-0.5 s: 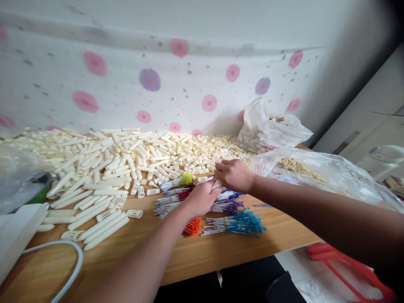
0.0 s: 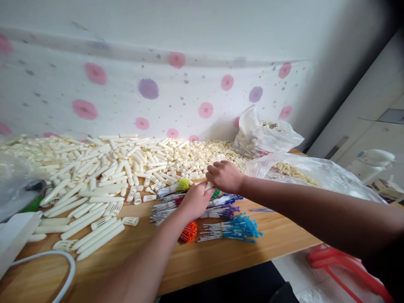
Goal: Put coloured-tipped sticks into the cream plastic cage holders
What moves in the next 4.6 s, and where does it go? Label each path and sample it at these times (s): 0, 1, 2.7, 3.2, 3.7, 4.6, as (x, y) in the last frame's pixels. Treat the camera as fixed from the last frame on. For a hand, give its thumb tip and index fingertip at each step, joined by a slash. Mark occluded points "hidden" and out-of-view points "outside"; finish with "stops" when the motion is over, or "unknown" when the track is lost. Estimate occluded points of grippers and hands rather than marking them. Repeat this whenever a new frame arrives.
cream plastic tube with cage end: (208, 186) (209, 182) (218, 189) (219, 193) (213, 188) (163, 159)
left hand: (213, 188)/(212, 192) (217, 181)/(211, 192) (218, 191)/(212, 194) (218, 196)/(213, 197) (215, 192)/(210, 193) (173, 164)/(172, 169)
right hand: (211, 178)/(213, 180) (208, 168)/(212, 172) (222, 187)/(226, 184) (223, 193)/(224, 189) (219, 187)/(220, 185) (188, 164)/(187, 161)

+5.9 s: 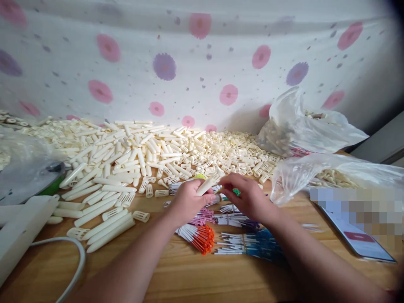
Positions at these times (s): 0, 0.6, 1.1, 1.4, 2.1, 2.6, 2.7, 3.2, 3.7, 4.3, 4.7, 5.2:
cream plastic tube with cage end: (207, 185) (212, 186) (221, 197) (223, 203) (220, 195) (219, 190) (219, 190) (214, 187) (184, 172) (191, 177) (193, 179) (211, 189)
yellow-tipped stick: hidden (224, 198) (289, 201) (268, 201) (236, 193) hidden hidden hidden hidden hidden hidden hidden
left hand: (214, 195)/(210, 196) (222, 197)/(216, 201) (221, 203)/(224, 198) (224, 206)/(227, 199) (217, 198)/(220, 189) (216, 193)/(217, 185) (216, 192)/(216, 184) (211, 189)/(210, 182) (189, 178)/(186, 178) (193, 185)/(192, 186) (193, 185)/(192, 188) (215, 197)/(211, 201)
right hand: (222, 189)/(219, 185) (227, 195)/(226, 195) (305, 209)/(296, 206) (270, 205)/(272, 205) (245, 193)/(236, 192) (238, 191)/(232, 191) (235, 189)/(231, 190) (237, 186)/(233, 185) (211, 188)/(209, 194) (202, 189)/(203, 193) (204, 186)/(205, 188) (220, 194)/(216, 191)

